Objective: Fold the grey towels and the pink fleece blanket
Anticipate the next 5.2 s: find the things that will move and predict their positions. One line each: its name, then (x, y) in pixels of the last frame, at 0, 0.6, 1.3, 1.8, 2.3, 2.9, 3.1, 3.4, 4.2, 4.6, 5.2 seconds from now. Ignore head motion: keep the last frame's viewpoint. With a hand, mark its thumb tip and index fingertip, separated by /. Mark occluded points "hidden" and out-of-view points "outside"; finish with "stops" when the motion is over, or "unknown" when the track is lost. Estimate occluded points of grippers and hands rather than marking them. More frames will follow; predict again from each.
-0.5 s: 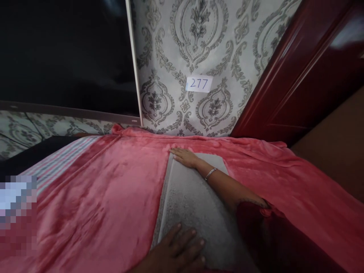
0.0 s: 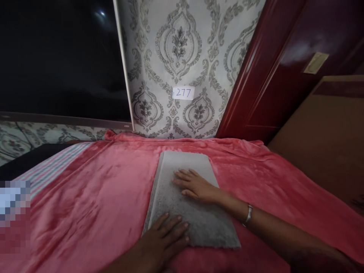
folded grey towel: (188, 191) (188, 191) (188, 191) (188, 191) (188, 191) (188, 191) (188, 191) (188, 191) (187, 195) (195, 167) (194, 197)
left hand: outside/(190, 243) (198, 237)/(216, 222) (197, 236)/(217, 221) (196, 233)/(213, 218) (195, 235)/(215, 218) unknown
right hand: (180, 194)/(171, 181) (183, 182)/(177, 170) (183, 160)/(180, 152) (197, 188)/(190, 175) (193, 164)/(191, 156) (207, 164)/(210, 155) (215, 173)/(215, 166) (216, 176)/(211, 174) (208, 171)/(204, 172) (217, 149)/(215, 143) (226, 202)/(219, 193)

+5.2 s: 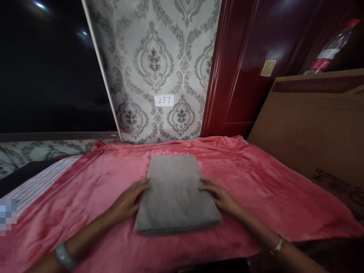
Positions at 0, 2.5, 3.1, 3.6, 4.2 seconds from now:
left hand: (147, 197)/(149, 184) (159, 204)/(157, 189) (145, 181)/(144, 173) (136, 203)/(139, 191) (151, 193)/(150, 189)
right hand: (206, 192)/(200, 185) (225, 176)/(225, 175) (214, 193)/(211, 182) (213, 175)/(209, 173) (215, 188)/(208, 182)

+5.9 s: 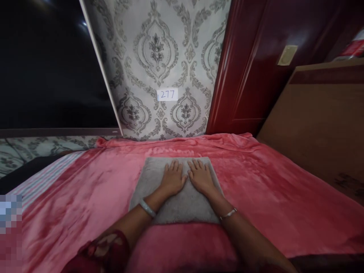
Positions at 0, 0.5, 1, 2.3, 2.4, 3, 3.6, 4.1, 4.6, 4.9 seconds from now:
left hand: (186, 175)/(182, 164) (172, 171)/(165, 161) (172, 175)/(174, 165) (164, 195)/(165, 181) (164, 196)/(165, 182) (164, 195)/(165, 182) (142, 178)/(135, 169) (148, 168)/(140, 161) (148, 163)/(139, 151) (148, 164)/(139, 158)

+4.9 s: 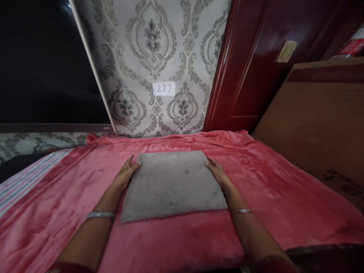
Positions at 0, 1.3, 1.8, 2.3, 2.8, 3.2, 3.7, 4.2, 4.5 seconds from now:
left hand: (144, 162)/(133, 155) (141, 182)/(134, 168) (161, 199)/(161, 183) (161, 200)/(162, 184) (144, 194)/(148, 181) (134, 190)/(133, 179) (135, 192)/(135, 180) (139, 181)/(138, 167) (154, 179)/(154, 167)
right hand: (204, 162)/(203, 156) (211, 181)/(207, 171) (167, 195)/(166, 178) (206, 192)/(207, 176) (191, 191)/(189, 175) (138, 200)/(138, 181) (172, 201)/(175, 182) (170, 185)/(169, 170) (162, 177)/(164, 165)

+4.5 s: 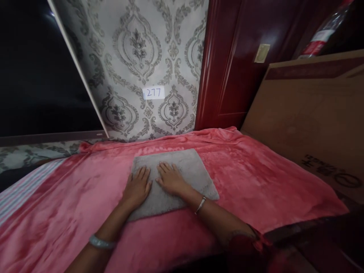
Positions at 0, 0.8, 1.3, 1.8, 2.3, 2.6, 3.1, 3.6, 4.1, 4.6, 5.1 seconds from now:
left hand: (150, 180)/(149, 169) (150, 174)/(150, 166) (155, 167)/(154, 159) (142, 164)/(136, 158) (139, 166)/(131, 160) (139, 169)/(132, 161) unknown
right hand: (158, 177)/(158, 166) (173, 165)/(172, 157) (183, 157)/(187, 151) (194, 160)/(195, 151) (194, 161)/(195, 153) (194, 162)/(195, 153) (195, 162)/(194, 153) (196, 161)/(194, 153) (182, 162)/(179, 150) (136, 175)/(139, 165) (193, 161)/(197, 154)

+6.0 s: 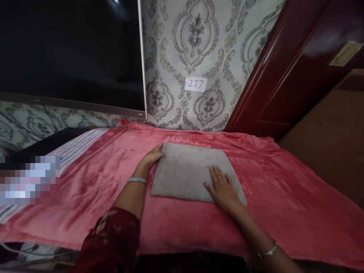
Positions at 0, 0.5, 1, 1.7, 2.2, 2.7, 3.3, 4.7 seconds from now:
left hand: (165, 156)/(167, 144) (167, 157)/(161, 147) (163, 159)/(158, 146) (167, 158)/(157, 147) (166, 158)/(157, 148) (166, 158)/(157, 148) (166, 159)/(158, 148) (167, 153)/(156, 142)
right hand: (205, 183)/(209, 170) (190, 182)/(188, 168) (185, 190)/(190, 172) (198, 173)/(199, 158) (218, 169)/(224, 161) (199, 155)/(200, 146) (218, 158)/(221, 149) (232, 164)/(226, 154)

